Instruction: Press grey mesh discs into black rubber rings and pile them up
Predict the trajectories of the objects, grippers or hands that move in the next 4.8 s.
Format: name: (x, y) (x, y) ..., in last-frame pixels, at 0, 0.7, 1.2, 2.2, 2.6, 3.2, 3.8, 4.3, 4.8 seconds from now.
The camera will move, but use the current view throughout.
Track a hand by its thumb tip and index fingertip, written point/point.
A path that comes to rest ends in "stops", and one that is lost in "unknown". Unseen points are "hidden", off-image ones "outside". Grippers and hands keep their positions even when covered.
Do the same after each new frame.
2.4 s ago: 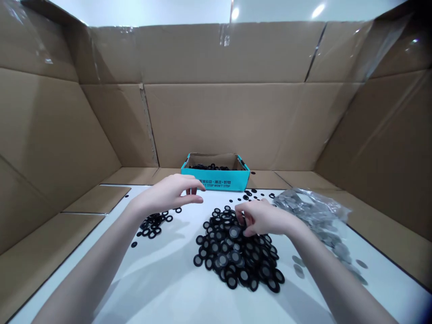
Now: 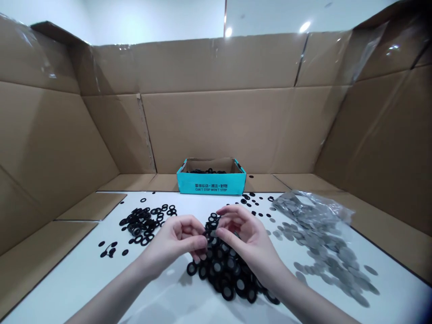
black rubber ring: (205, 241) (218, 238) (228, 221) (229, 230) (233, 230) (233, 232) (228, 227) (231, 226) (232, 230)
grey mesh disc: (214, 233) (219, 233) (229, 221) (229, 231) (233, 230) (233, 233) (228, 227) (231, 226) (232, 231)
left hand: (211, 241)/(204, 239) (224, 241)/(219, 241) (229, 223)/(226, 229) (228, 232)/(221, 237) (231, 229)/(226, 237) (231, 233)/(225, 241) (226, 226)/(223, 232) (229, 225)/(224, 233) (230, 232)/(225, 239)
right hand: (216, 226)/(216, 214) (224, 230)/(222, 223) (231, 224)/(230, 229) (236, 225)/(240, 235) (239, 226)/(243, 236) (239, 227)/(244, 239) (234, 226)/(237, 236) (236, 225)/(236, 231) (240, 229)/(243, 239)

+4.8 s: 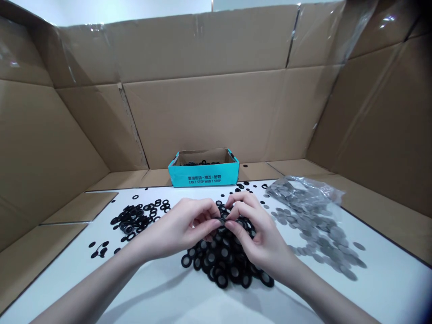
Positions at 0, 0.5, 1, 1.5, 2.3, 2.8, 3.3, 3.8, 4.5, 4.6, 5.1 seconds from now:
black rubber ring: (222, 221) (225, 221) (224, 221) (227, 220) (224, 224) (225, 223) (226, 221) (227, 219) (231, 222) (232, 223) (230, 226)
grey mesh disc: (222, 221) (225, 222) (224, 222) (227, 221) (224, 225) (225, 223) (226, 221) (227, 219) (231, 222) (232, 223) (230, 226)
left hand: (220, 222)/(215, 230) (223, 223)/(221, 230) (223, 223)/(223, 228) (225, 223)/(222, 230) (219, 225)/(218, 232) (222, 224)/(221, 230) (222, 222)/(222, 228) (223, 222)/(222, 229) (234, 232)/(236, 220) (234, 233)/(237, 221) (232, 236)/(241, 222)
right hand: (230, 218)/(234, 228) (230, 219)/(233, 228) (230, 219)/(232, 226) (233, 218)/(238, 228) (231, 221)/(235, 230) (232, 220)/(236, 229) (230, 220)/(234, 228) (231, 220)/(234, 227) (233, 220)/(237, 232) (234, 222)/(236, 234) (231, 225)/(223, 229)

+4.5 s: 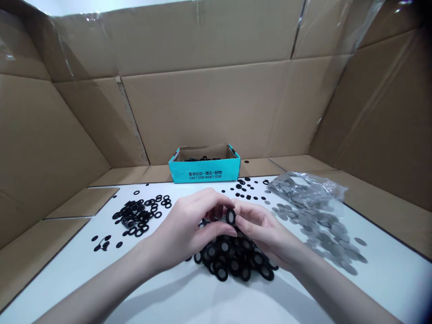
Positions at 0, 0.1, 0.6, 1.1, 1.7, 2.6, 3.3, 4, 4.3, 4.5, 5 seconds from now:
black rubber ring: (231, 217) (232, 218) (230, 221) (226, 228) (227, 222) (224, 217) (224, 219) hidden hidden hidden hidden
grey mesh disc: (231, 217) (232, 218) (230, 221) (226, 229) (227, 223) (224, 217) hidden hidden hidden hidden hidden
left hand: (234, 227)/(236, 215) (234, 228)/(237, 216) (232, 231)/(241, 217) (220, 224)/(239, 232) (224, 220)/(231, 217) (223, 219)/(217, 225) (214, 212)/(213, 224) (154, 201)/(152, 197) (154, 197)/(151, 194) stops
right hand: (234, 215)/(237, 227) (234, 217)/(236, 229) (231, 220)/(223, 224) (226, 229)/(231, 238) (227, 219)/(228, 226) (229, 216)/(230, 220) (229, 223)/(225, 226) (235, 211)/(231, 211) (265, 209)/(264, 212) (288, 219)/(285, 215) (286, 216)/(282, 215)

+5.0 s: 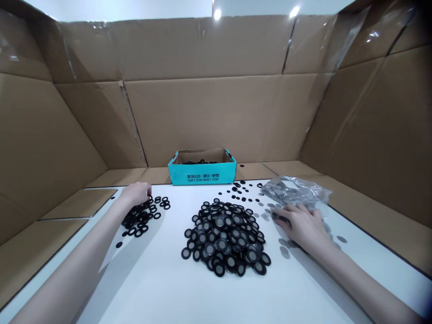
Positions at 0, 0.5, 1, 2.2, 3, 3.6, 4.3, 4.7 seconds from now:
black rubber ring: (149, 196) (157, 192) (205, 206) (221, 213) (219, 217) (222, 216) (221, 218) (216, 220)
grey mesh disc: hidden (273, 215) (214, 204) (221, 214) (219, 217) (222, 217) (221, 219) (216, 220)
left hand: (151, 198)/(149, 195) (157, 193)/(156, 193) (206, 210)/(201, 205) (220, 210)/(218, 216) (218, 216)/(212, 222) (217, 214)/(216, 220) (219, 218)/(217, 223) (214, 224)/(214, 227)
right hand: (278, 217)/(275, 217) (275, 209)/(277, 213) (218, 203)/(220, 208) (221, 215)/(222, 222) (222, 216)/(229, 227) (225, 214)/(230, 225) (224, 216)/(230, 226) (221, 218)/(223, 224)

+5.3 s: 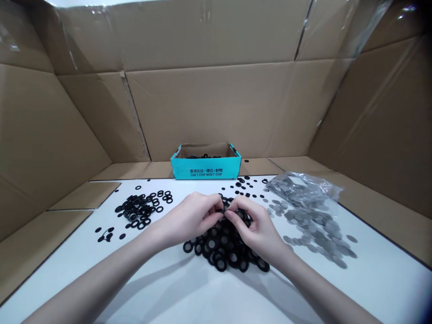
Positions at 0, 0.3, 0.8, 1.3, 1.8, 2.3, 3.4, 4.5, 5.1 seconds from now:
left hand: (219, 214)/(219, 220) (221, 214)/(220, 219) (225, 207)/(222, 213) (219, 216)/(216, 221) (215, 217)/(212, 222) (219, 215)/(218, 221) (231, 221)/(228, 211) (222, 211)/(228, 211) (234, 220)/(232, 214)

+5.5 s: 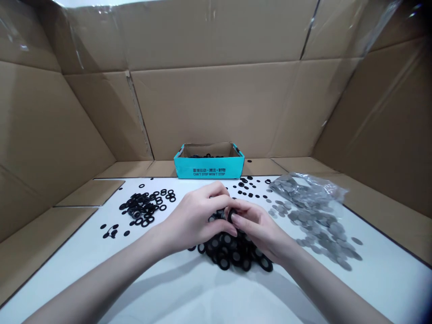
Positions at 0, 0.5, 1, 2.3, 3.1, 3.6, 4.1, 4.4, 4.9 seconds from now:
black rubber ring: (231, 215) (229, 224) (227, 224) (231, 215) hidden hidden hidden hidden hidden
grey mesh disc: (231, 215) (229, 225) (227, 224) (231, 216) hidden hidden hidden hidden hidden
black rubber ring: hidden hidden hidden hidden hidden hidden (155, 192) (162, 191) (195, 192)
grey mesh disc: hidden hidden hidden hidden hidden hidden (304, 215) (302, 212) (248, 197)
left hand: (237, 225)/(240, 214) (223, 219)/(237, 228) (222, 221)/(234, 227) (201, 190)/(202, 180) (155, 203)/(149, 204) (152, 204)/(152, 199) (152, 195)/(153, 195) (159, 190)/(160, 191) (195, 192)/(194, 192)
right hand: (230, 215)/(227, 218) (227, 223)/(230, 228) (225, 224)/(226, 227) (232, 216)/(232, 215) (293, 204)/(289, 213) (303, 221)/(298, 221) (311, 219)/(304, 214) (306, 213)/(305, 214) (250, 197)/(246, 194)

